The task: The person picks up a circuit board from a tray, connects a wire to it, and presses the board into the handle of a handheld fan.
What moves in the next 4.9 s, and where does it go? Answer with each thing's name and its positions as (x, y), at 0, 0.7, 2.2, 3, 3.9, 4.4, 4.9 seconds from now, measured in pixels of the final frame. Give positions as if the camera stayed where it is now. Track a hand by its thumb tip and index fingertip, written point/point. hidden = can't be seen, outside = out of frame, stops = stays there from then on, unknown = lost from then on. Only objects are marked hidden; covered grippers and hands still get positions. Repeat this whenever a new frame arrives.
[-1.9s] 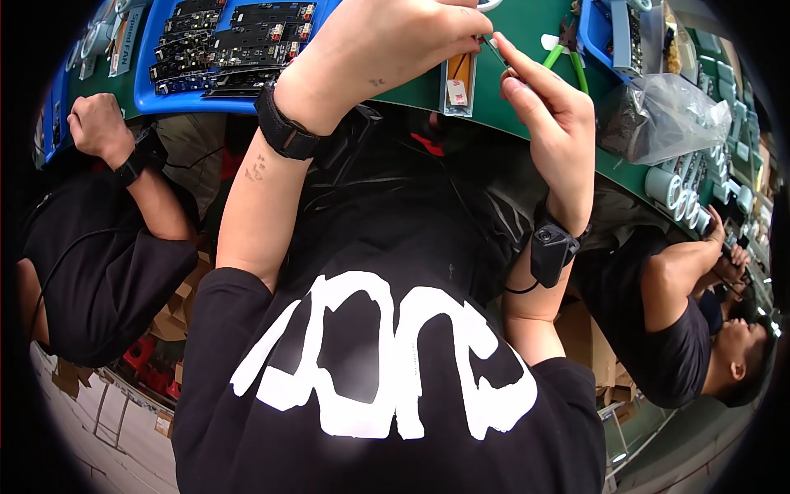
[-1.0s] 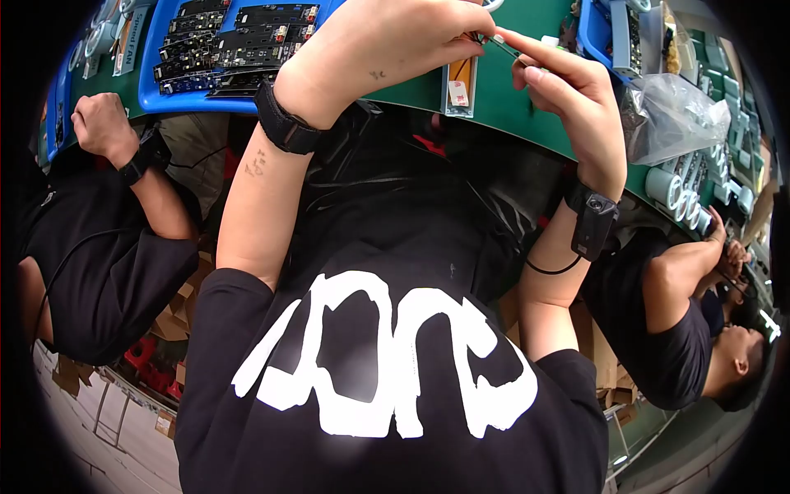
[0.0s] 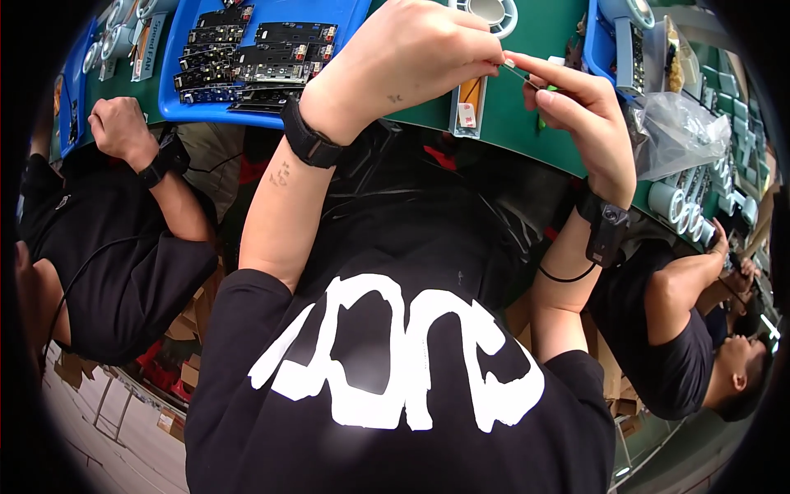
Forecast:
light blue handheld fan: (476, 68) (476, 68) (476, 68) (474, 51) (468, 42) (472, 39) (465, 31)
black circuit board: (523, 78) (535, 79) (498, 74) (497, 73) (477, 73) (490, 73) (491, 78)
left hand: (495, 65)/(487, 57) (479, 59)/(481, 48) (456, 92)/(470, 62) (441, 75)/(468, 41) (436, 92)/(456, 47) (437, 100)/(461, 58) (441, 103)/(462, 62)
right hand: (534, 97)/(503, 56) (545, 81)/(513, 44) (499, 89)/(499, 55) (492, 92)/(499, 57) (472, 78)/(492, 47) stops

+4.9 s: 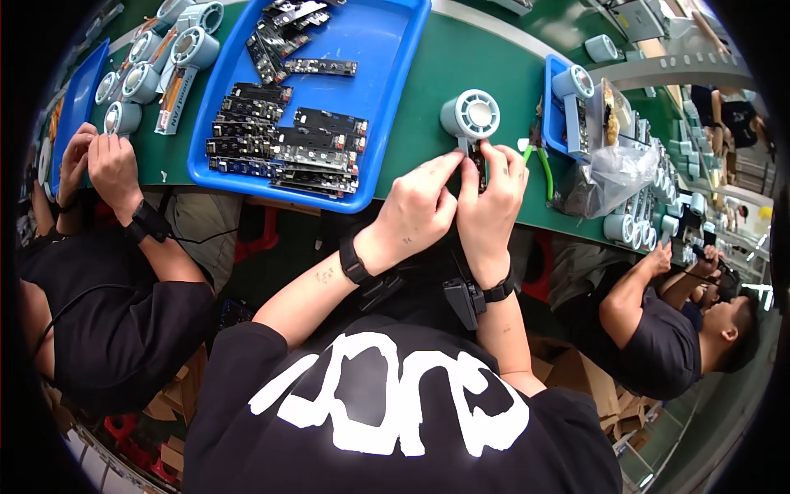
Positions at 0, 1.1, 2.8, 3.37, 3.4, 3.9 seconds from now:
light blue handheld fan: (470, 136) outside hidden hidden hidden hidden
light blue handheld fan: hidden outside (464, 133) (473, 131) stops
black circuit board: (322, 67) (322, 67) (332, 67) (424, 196) (424, 193) (425, 179)
left hand: (443, 189)/(459, 156) (233, 189)/(191, 165) (340, 82)/(347, 63) (424, 184)/(429, 163) (424, 180)/(429, 159) (427, 158)/(426, 133)
right hand: (467, 163)/(486, 140) outside (445, 163)/(468, 177) (453, 159)/(458, 147) (451, 157)/(455, 146) (446, 153)/(448, 143)

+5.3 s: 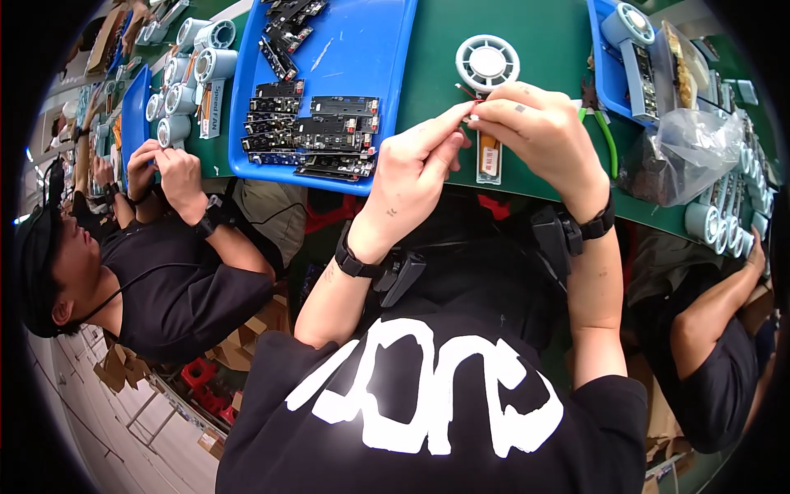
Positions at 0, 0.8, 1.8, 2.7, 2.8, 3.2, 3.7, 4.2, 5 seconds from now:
black circuit board: hidden (459, 150) (506, 176) (544, 154) (548, 152) (544, 151) (531, 132) stops
left hand: (457, 134)/(467, 101) (469, 144)/(468, 113) (485, 160)/(488, 133) (513, 117)/(508, 107) (517, 118)/(511, 111) (518, 122)/(516, 112) (515, 118)/(508, 114) (514, 120)/(510, 112) (505, 130)/(509, 118)
right hand: (478, 122)/(480, 112) (490, 128)/(494, 116) (492, 182)/(527, 132) (542, 152)/(537, 101) (543, 153)/(539, 102) (539, 153)/(539, 103) (528, 149)/(527, 102) (529, 142)/(530, 103) (538, 142)/(519, 113)

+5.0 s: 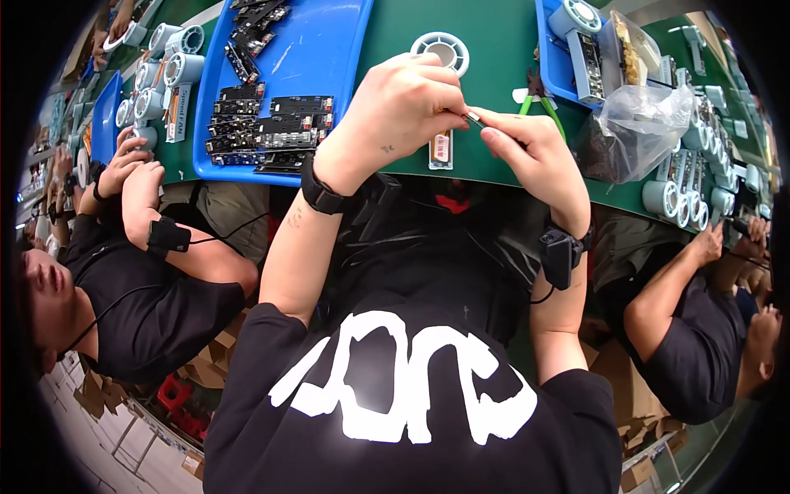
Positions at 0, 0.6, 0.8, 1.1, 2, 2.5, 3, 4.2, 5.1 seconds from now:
black circuit board: (481, 123) (499, 121) (495, 116) (479, 122) (498, 114) (507, 111) (507, 112) (494, 110) (492, 80)
left hand: (453, 121)/(456, 109) (431, 100)/(426, 85) (440, 104)/(437, 93) (454, 115)/(454, 104) (481, 112)/(472, 114) (479, 109)/(470, 106) (482, 112)/(470, 103) (458, 119)/(454, 110) (461, 124)/(464, 116)
right hand: (485, 130)/(466, 105) (498, 118)/(486, 94) (488, 118)/(482, 91) (473, 135)/(476, 101) (509, 132)/(510, 104) (510, 112)/(505, 90) (509, 104)/(505, 80) (496, 111)/(492, 84) outside

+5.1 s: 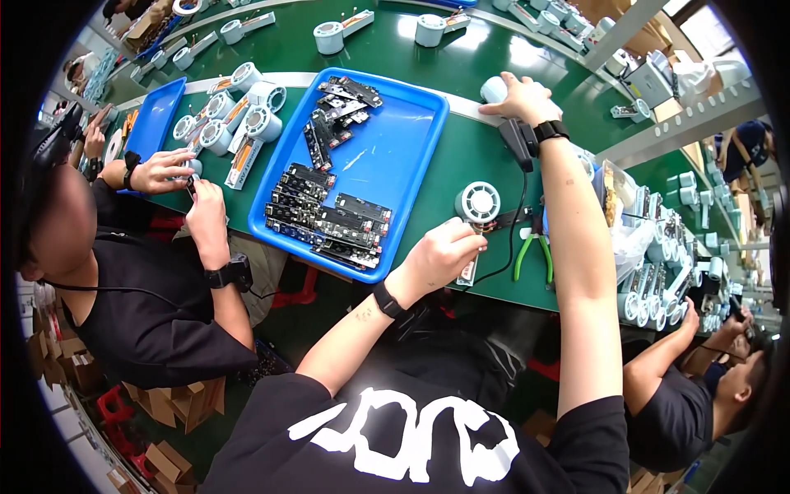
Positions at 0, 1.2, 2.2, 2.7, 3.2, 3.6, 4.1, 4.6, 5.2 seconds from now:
black circuit board: (510, 219) (489, 229) (510, 246) (503, 243) (494, 241) (499, 248) (498, 246) stops
light blue handheld fan: (497, 90) (474, 152) stops
left hand: (481, 248)/(485, 243) (463, 234)/(471, 225) (483, 244)/(485, 237) (490, 246)/(491, 241) (482, 240)/(484, 233) (488, 241)/(490, 235) (486, 240)/(489, 236) (486, 238)/(488, 233) (482, 241)/(480, 234)
right hand: (492, 113)/(509, 74) (497, 235)/(493, 219) (506, 241)/(510, 226) (513, 244)/(514, 231) (496, 241)/(496, 227) (498, 249)/(497, 236) (492, 249)/(495, 236) (493, 248)/(496, 231) (490, 248)/(490, 230)

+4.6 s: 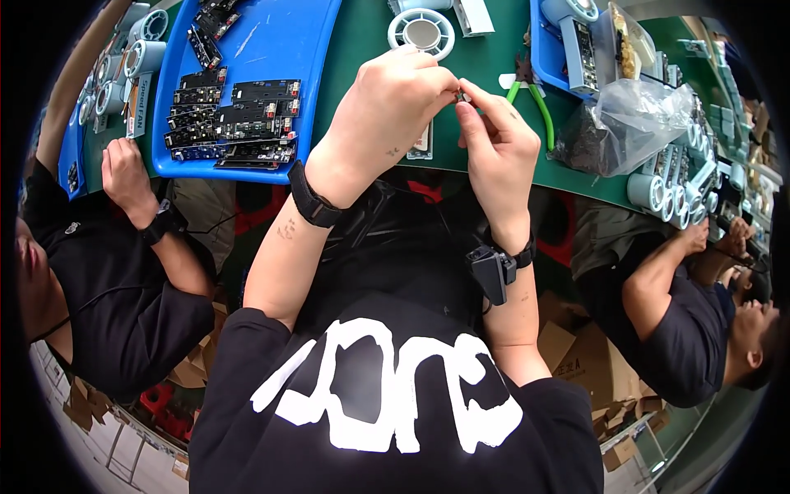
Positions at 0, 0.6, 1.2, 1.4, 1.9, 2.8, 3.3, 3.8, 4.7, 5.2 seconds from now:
light blue handheld fan: (421, 47) (421, 47) (421, 47) (421, 47) (421, 47) (421, 47) (414, 74) (422, 60) (439, 69) outside
black circuit board: (463, 99) (460, 98) (467, 90) (469, 85) (456, 104) (458, 96) (448, 92) (435, 84) (464, 98) outside
left hand: (447, 94)/(448, 85) (440, 98)/(436, 88) (456, 97)/(444, 83) (448, 99)/(434, 81) (425, 93)/(418, 81) (409, 85)/(412, 71) (406, 101)/(411, 81) (415, 103)/(415, 83) (421, 123)/(436, 99) (436, 128)/(434, 125)
right hand: (460, 106)/(461, 82) (455, 106)/(450, 82) (470, 89)/(465, 71) (473, 82)/(466, 71) (451, 84)/(441, 76) (446, 87)/(442, 76) (441, 86)/(440, 75) (430, 89)/(443, 69) (441, 99)/(455, 75) outside

